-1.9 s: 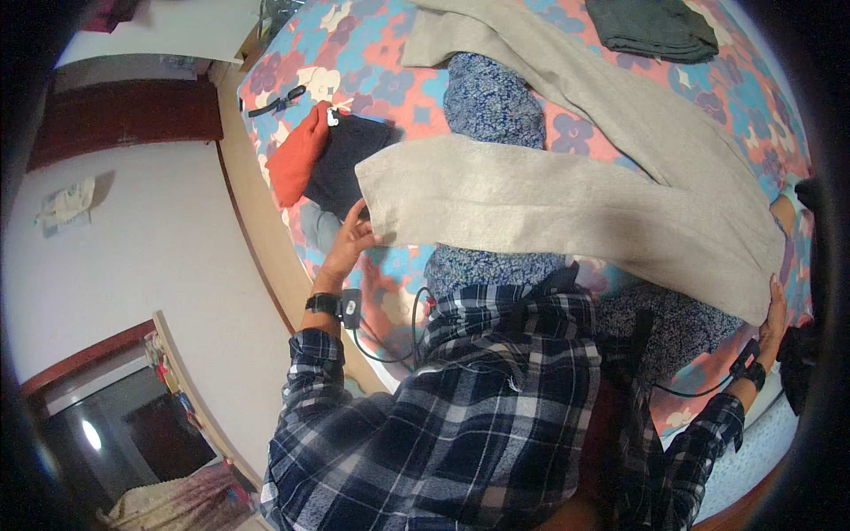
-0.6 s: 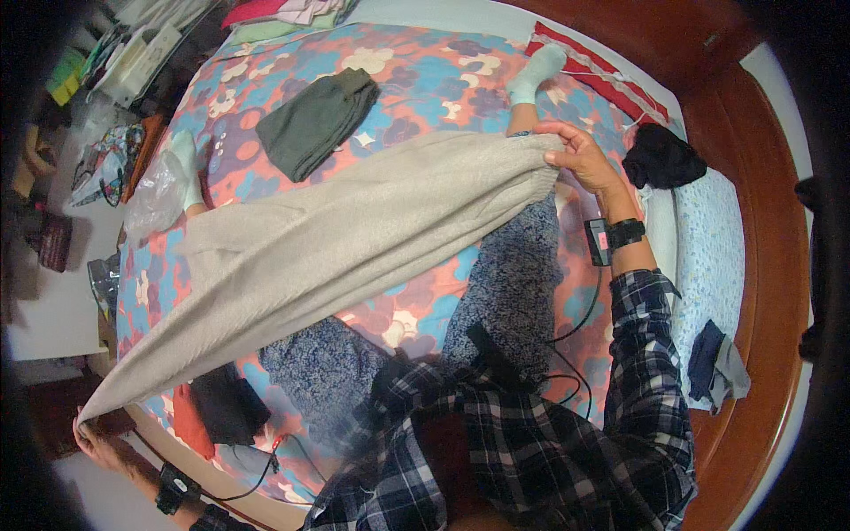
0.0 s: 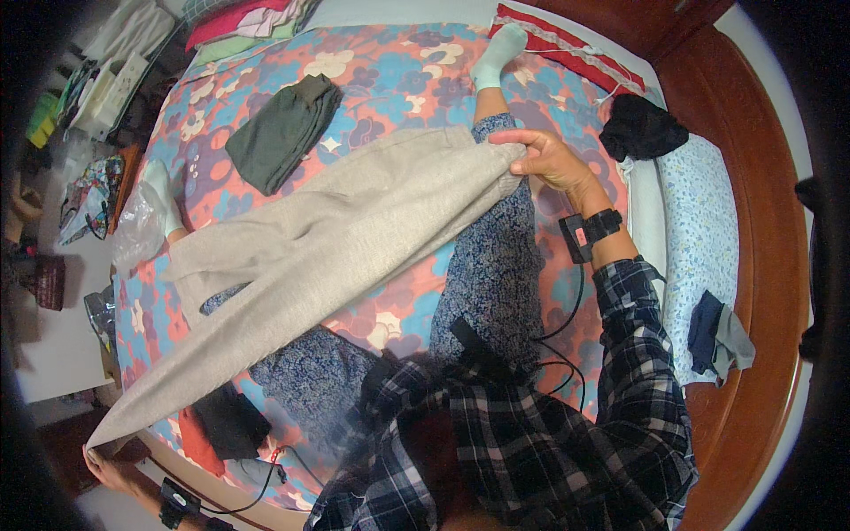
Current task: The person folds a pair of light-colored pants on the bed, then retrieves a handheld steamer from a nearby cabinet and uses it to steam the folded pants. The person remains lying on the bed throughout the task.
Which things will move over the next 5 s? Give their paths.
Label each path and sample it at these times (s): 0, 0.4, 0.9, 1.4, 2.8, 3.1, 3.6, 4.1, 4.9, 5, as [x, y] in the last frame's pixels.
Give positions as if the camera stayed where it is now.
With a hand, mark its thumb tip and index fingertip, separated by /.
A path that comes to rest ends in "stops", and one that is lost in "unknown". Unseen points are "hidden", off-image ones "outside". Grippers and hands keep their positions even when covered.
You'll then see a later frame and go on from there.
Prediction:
light beige pants: [345, 239] [350, 240] [313, 308] [342, 279] [364, 253] [354, 205] [348, 213] [343, 208] [332, 232] [334, 230]
left hand: [88, 447]/[86, 442] [88, 451]/[85, 443] [121, 506]/[115, 494] [205, 389]/[203, 390] [347, 231]/[351, 222] [433, 180]/[433, 168] [422, 166]/[420, 166] [429, 175]/[427, 160] [453, 181]/[458, 170] [452, 181]/[456, 170]
right hand: [511, 168]/[493, 141] [515, 157]/[503, 144] [543, 132]/[532, 130] [540, 145]/[533, 144] [503, 226]/[499, 211] [498, 228]/[492, 214] [481, 193]/[480, 181] [458, 184]/[456, 174] [470, 183]/[471, 163] [469, 181]/[472, 162]

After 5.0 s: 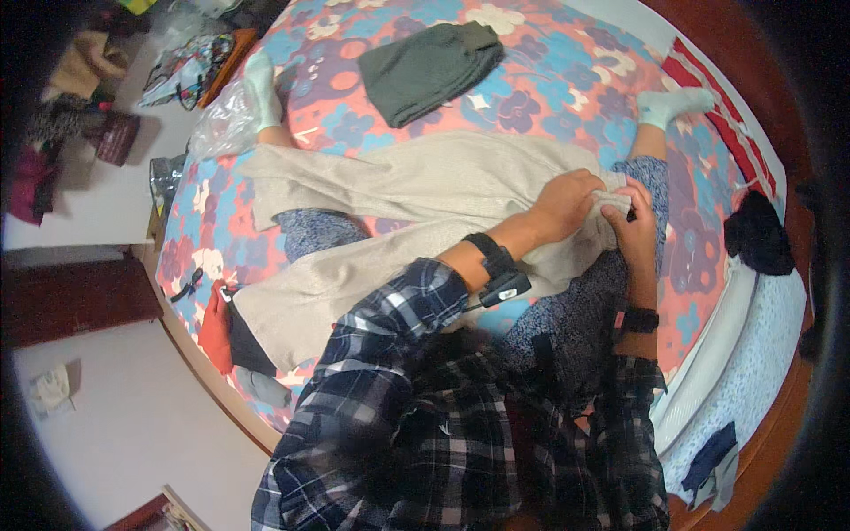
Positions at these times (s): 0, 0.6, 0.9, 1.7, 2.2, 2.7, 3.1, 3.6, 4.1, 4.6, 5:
light beige pants: [452, 192] [459, 233] [445, 226] [437, 229] [422, 248] [414, 246] [419, 246] [414, 248] [415, 249] [447, 241] [409, 251]
left hand: [593, 202]/[601, 193] [447, 158]/[453, 143] [327, 153]/[318, 136] [229, 173]/[231, 171] [238, 248]/[241, 235] [244, 237]/[244, 222] [268, 252]/[250, 226] [252, 248]/[250, 235] [251, 249]/[252, 239] [246, 263]/[243, 252] [251, 283]/[253, 275]
right hand: [605, 209]/[615, 190] [705, 196]/[706, 186] [686, 216]/[681, 204] [690, 221]/[681, 207] [674, 230]/[691, 209] [682, 226]/[689, 211] [690, 224]/[697, 209] [674, 232]/[691, 209] stops

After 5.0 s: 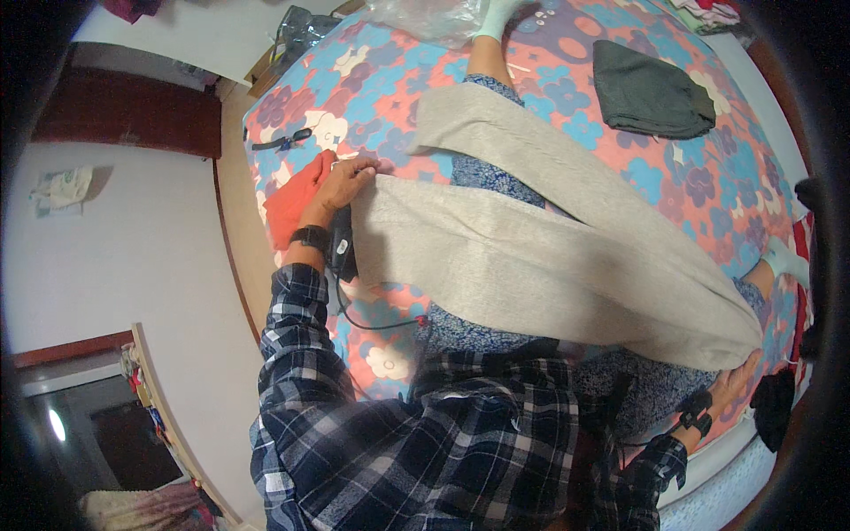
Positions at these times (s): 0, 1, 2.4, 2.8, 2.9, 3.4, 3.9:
light beige pants: [571, 242] [573, 245] [679, 197] [722, 338] [720, 352] [746, 258] [621, 229]
left hand: [372, 173]/[376, 166] [418, 180]/[423, 175] [239, 73]/[242, 62] [227, 59]/[234, 48] [221, 62]/[229, 51] [212, 69]/[219, 61] [364, 49]/[360, 50]

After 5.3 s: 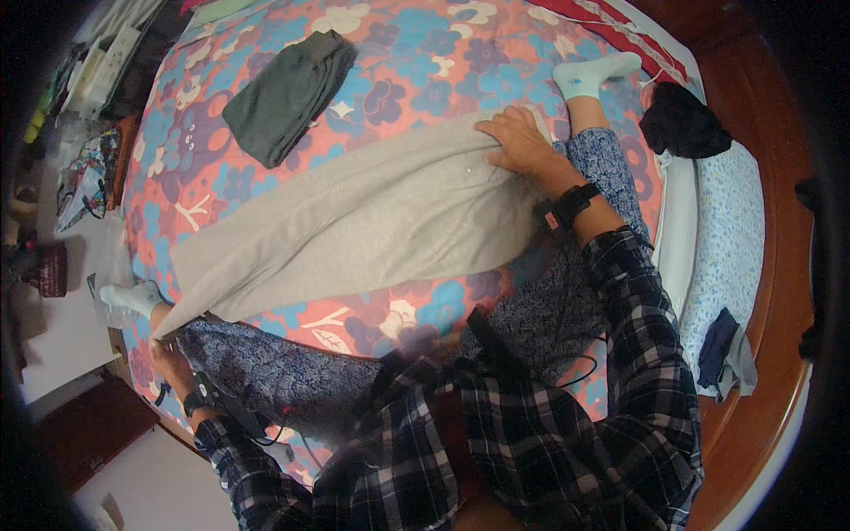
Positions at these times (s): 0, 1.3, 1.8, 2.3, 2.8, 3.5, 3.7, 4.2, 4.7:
light beige pants: [379, 215] [366, 215] [333, 238] [320, 245] [314, 241] [315, 240] [316, 239] [319, 244] [324, 235]
left hand: [156, 339]/[159, 331] [170, 348]/[171, 340] [184, 349]/[182, 346] [196, 367]/[191, 363] [188, 360]/[189, 358] [181, 354]/[179, 347] [150, 351]/[149, 345] [144, 307]/[145, 304] [167, 254]/[168, 255]
right hand: [487, 161]/[480, 128] [507, 193]/[492, 175] [509, 189]/[509, 182] [517, 188]/[513, 179] [519, 184]/[515, 176] [512, 178]/[513, 168] [514, 169]/[517, 162] [516, 164]/[523, 161] [522, 154]/[530, 153]

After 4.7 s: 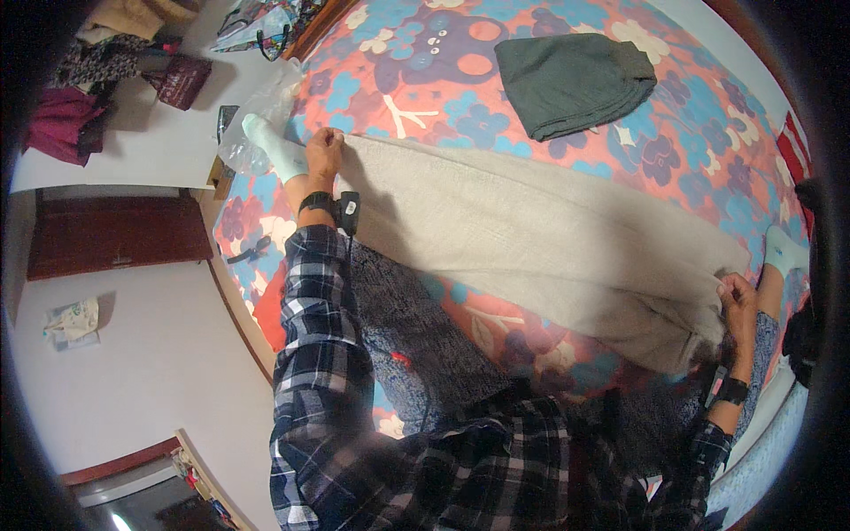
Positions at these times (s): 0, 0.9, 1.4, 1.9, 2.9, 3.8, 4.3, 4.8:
light beige pants: [545, 239] [588, 255] [609, 267] [611, 263] [622, 267] [628, 273] [637, 285] [661, 297]
left hand: [341, 136]/[340, 137] [420, 123]/[416, 112] [632, 213]/[644, 203] [629, 205]/[634, 197] [642, 199]/[640, 192] [675, 238]/[682, 223] [691, 252]/[691, 238] [718, 249]/[710, 250]
right hand: [721, 288]/[725, 291] [703, 297]/[705, 286] [693, 294]/[689, 286] [697, 285]/[691, 276] [699, 272]/[705, 257] [693, 274]/[695, 259] [700, 284]/[700, 269] [721, 288]/[724, 274]

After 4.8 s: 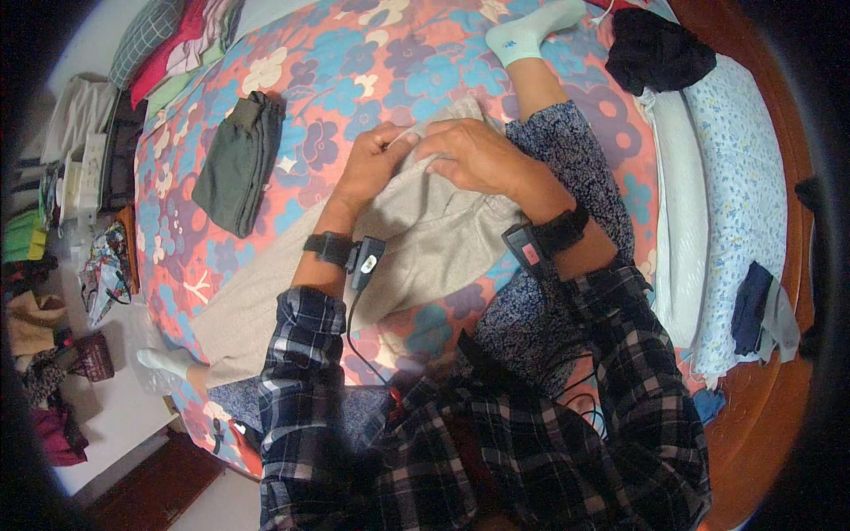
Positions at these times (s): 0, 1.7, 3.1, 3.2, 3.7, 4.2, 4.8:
light beige pants: [392, 239] [399, 234] [342, 264] [341, 264] [353, 256] [353, 255] [342, 252]
left hand: [412, 139]/[414, 146] [403, 125]/[413, 119] [284, 237]/[282, 236] [262, 253]/[260, 249] [302, 230]/[298, 223] [310, 225]/[303, 218] [291, 222]/[280, 226]
right hand: [434, 166]/[424, 154] [463, 100]/[465, 67] [472, 103]/[481, 80] [475, 101]/[487, 77] stops

